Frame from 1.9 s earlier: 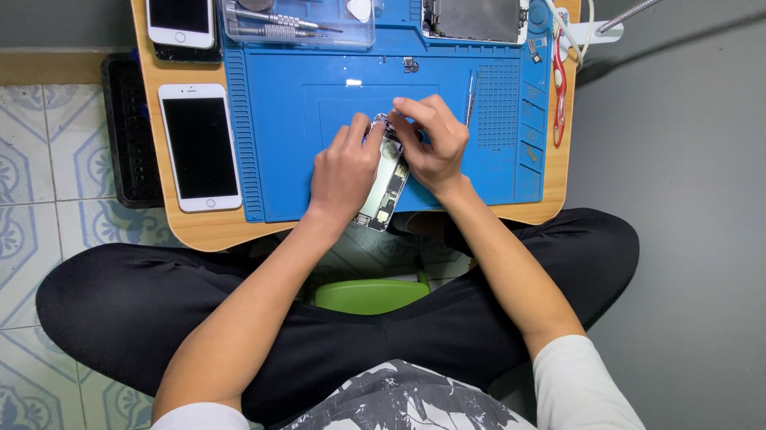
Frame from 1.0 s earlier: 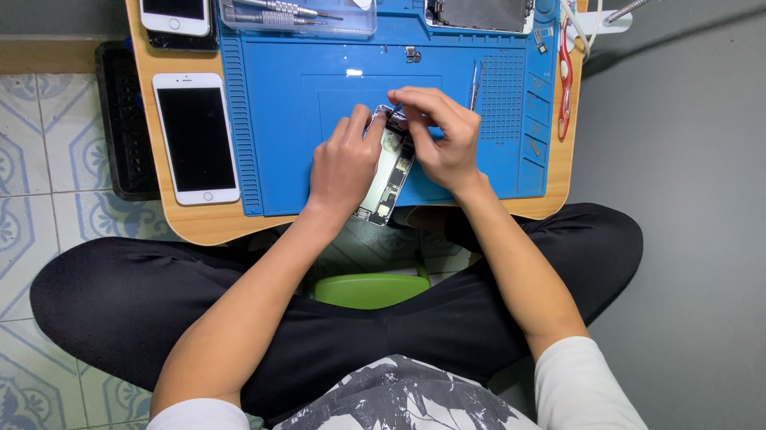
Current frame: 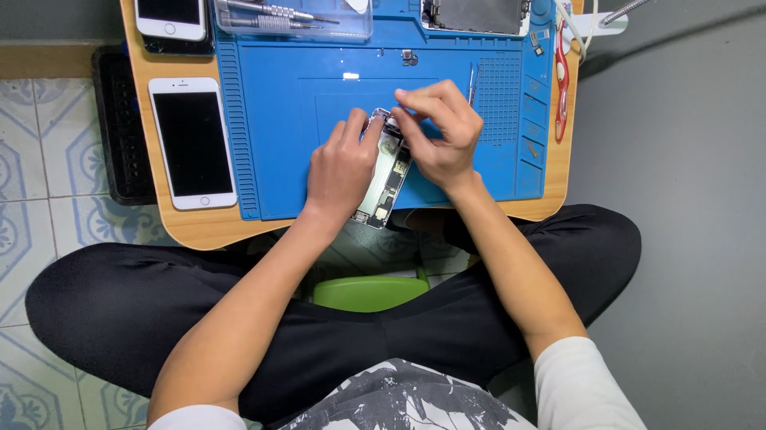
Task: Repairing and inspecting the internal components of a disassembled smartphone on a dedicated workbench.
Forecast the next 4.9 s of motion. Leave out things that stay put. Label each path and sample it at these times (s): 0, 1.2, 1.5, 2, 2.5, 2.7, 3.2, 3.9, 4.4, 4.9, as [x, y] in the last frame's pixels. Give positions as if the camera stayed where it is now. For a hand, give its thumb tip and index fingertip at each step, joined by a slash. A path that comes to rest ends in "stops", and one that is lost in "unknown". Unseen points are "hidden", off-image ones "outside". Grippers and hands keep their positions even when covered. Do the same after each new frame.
right hand: [395, 102]/[392, 96] [391, 106]/[390, 101] [389, 104]/[385, 99] [391, 104]/[387, 108] [393, 102]/[393, 107] [387, 106]/[391, 99] [395, 100]/[406, 71] [396, 96]/[399, 74] [390, 103]/[388, 88] [392, 100]/[391, 80]

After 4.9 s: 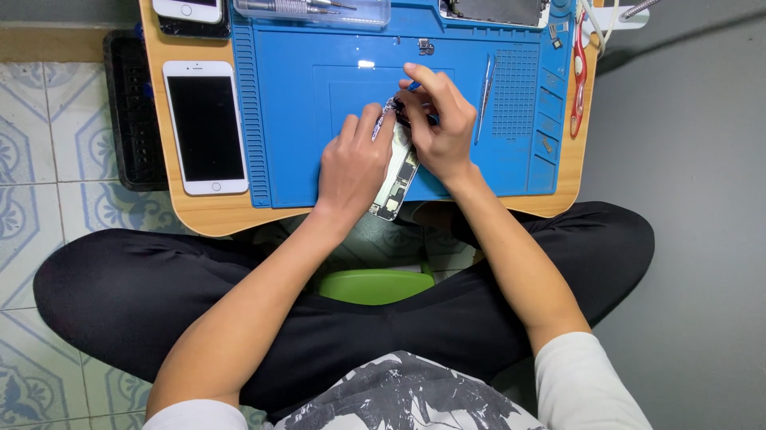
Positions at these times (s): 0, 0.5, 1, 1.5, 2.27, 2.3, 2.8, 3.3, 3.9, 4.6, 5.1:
opened smartphone chassis: [394, 164] [396, 163] [395, 160] [396, 161] [402, 163] [402, 163] [411, 167] stops
blue precision screwdriver: [410, 88] [411, 90] [434, 77] [433, 78] hidden hidden hidden hidden hidden [491, 80] outside
left hand: [382, 125]/[388, 111] [379, 125]/[386, 113] [379, 123]/[392, 109] [388, 130]/[393, 115] [392, 137]/[392, 122] [393, 139]/[392, 123] [398, 145]/[396, 124] [402, 144]/[405, 124] [402, 142]/[403, 120] [403, 142]/[404, 118] [401, 144]/[399, 124]
right hand: [407, 90]/[406, 69] [405, 90]/[405, 71] [430, 80]/[445, 50] [425, 83]/[443, 50] [414, 128]/[413, 113] [411, 130]/[411, 116] [412, 132]/[406, 127] [425, 129]/[418, 123] [415, 138]/[411, 136] [479, 73]/[471, 63] outside

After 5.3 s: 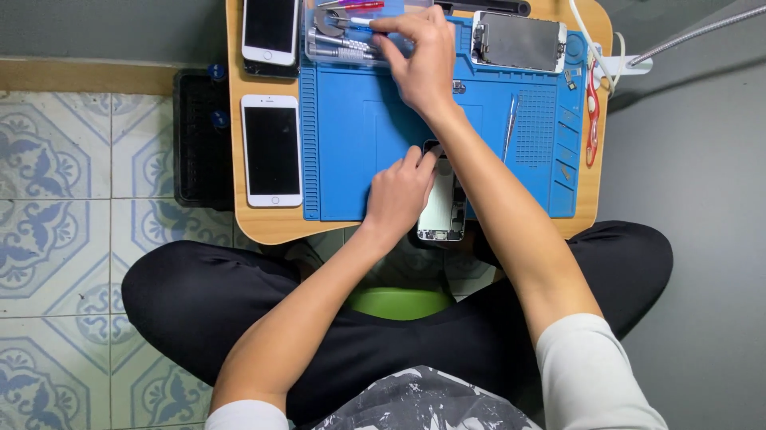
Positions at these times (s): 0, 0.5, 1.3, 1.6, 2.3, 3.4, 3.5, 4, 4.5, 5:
blue precision screwdriver: [347, 43] [366, 42] stops
curved metal tweezers: [510, 128] [505, 138] [498, 155] [482, 162] [485, 162] [489, 154] [489, 154] [489, 152] [489, 153] [492, 140]
left hand: [430, 166]/[431, 155] [432, 165]/[438, 145] [446, 170]/[438, 144] [444, 187]/[437, 155] [440, 174]/[439, 157] [440, 173]/[449, 149] [440, 173]/[450, 149] [440, 172]/[451, 152] [438, 174]/[449, 147] [445, 176]/[445, 152]
right hand: [373, 36]/[372, 23] [471, 59]/[471, 67] [481, 153]/[485, 148] [470, 158]/[470, 153] [474, 157]/[474, 154] [481, 150]/[482, 145] [481, 150]/[482, 145] [483, 150]/[483, 143] [481, 150]/[481, 143] [472, 138]/[472, 134]

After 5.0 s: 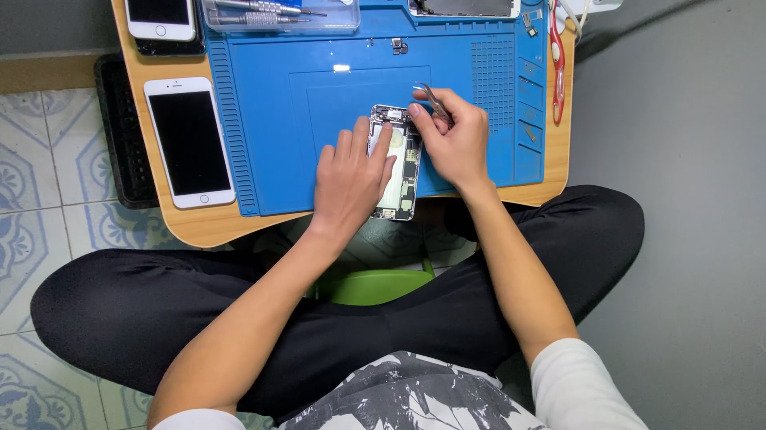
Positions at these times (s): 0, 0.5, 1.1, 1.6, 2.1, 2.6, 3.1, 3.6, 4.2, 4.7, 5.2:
curved metal tweezers: [437, 106] [417, 99] [414, 101] [409, 102] [409, 98] stops
right hand: [415, 106]/[414, 101] [389, 108]/[399, 109] [388, 110]/[398, 107] [389, 112]/[398, 106] [387, 109]/[397, 110] [387, 110]/[396, 110] [386, 111]/[392, 108] [391, 114]/[390, 107] [389, 117]/[390, 108] stops

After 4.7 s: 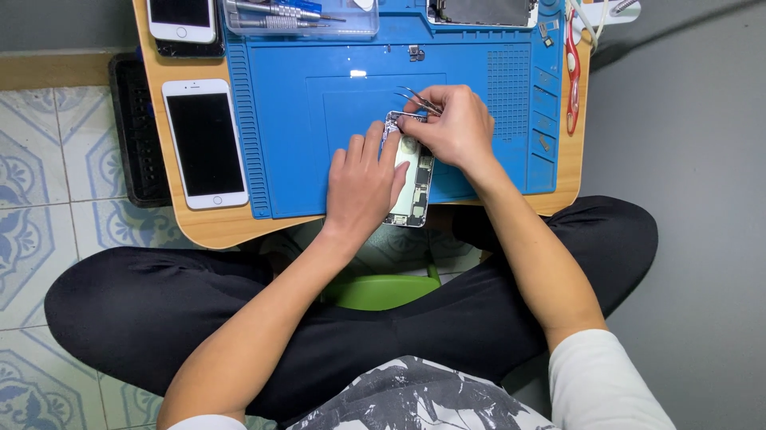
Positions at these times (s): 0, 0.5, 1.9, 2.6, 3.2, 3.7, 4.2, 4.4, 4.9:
opened smartphone chassis: [407, 168] [407, 168] [409, 169] [407, 169] [407, 169] [389, 166] [355, 155] [357, 155] [352, 152]
curved metal tweezers: [421, 103] [421, 103] [439, 100] [444, 92] [452, 79] [470, 94] [456, 91] [454, 91] [442, 86]
left hand: [405, 161]/[392, 134] [404, 161]/[390, 132] [405, 161]/[396, 130] [400, 158]/[402, 131] [396, 166]/[406, 128] [350, 151]/[385, 121] [402, 160]/[382, 116] [403, 165]/[383, 117] [396, 168]/[389, 119]
right hand: [403, 122]/[408, 115] [401, 123]/[408, 114] [418, 112]/[413, 99] [432, 90]/[426, 82] [450, 84]/[444, 74] [458, 74]/[471, 51] [430, 86]/[427, 94] [431, 85]/[429, 92] [411, 81]/[413, 78]

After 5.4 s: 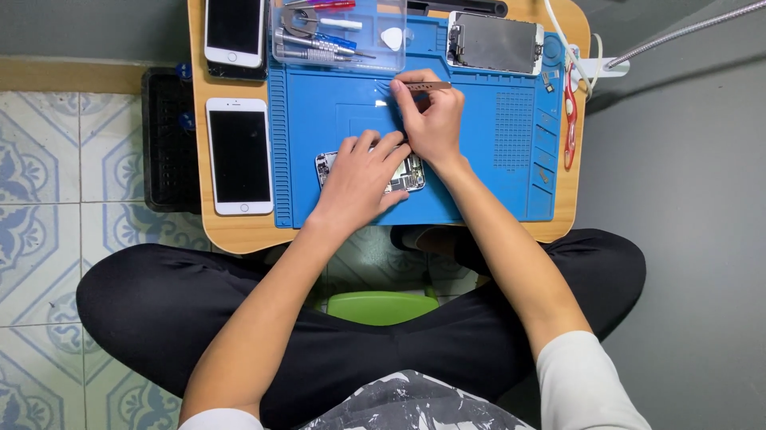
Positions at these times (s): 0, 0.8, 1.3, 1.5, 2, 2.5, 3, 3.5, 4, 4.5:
curved metal tweezers: [418, 86] [425, 90] [483, 141] [481, 142] [514, 142] [533, 136] [502, 107] [500, 130] [491, 160] [484, 155]
left hand: [405, 194]/[405, 148] [409, 201]/[408, 142] [422, 157]/[426, 156] [420, 157]/[424, 163] [426, 151]/[427, 160] [440, 165]/[438, 170] [431, 130]/[432, 130] [421, 118]/[421, 116] [431, 128]/[427, 128] [427, 125]/[424, 123]
right hand: [396, 81]/[394, 87] [402, 82]/[397, 91] [452, 143]/[449, 151] [450, 147]/[445, 154] [479, 139]/[472, 148] [502, 127]/[496, 123] [465, 96]/[465, 91] [465, 118]/[464, 120] [458, 142]/[459, 144] [449, 138]/[451, 139]

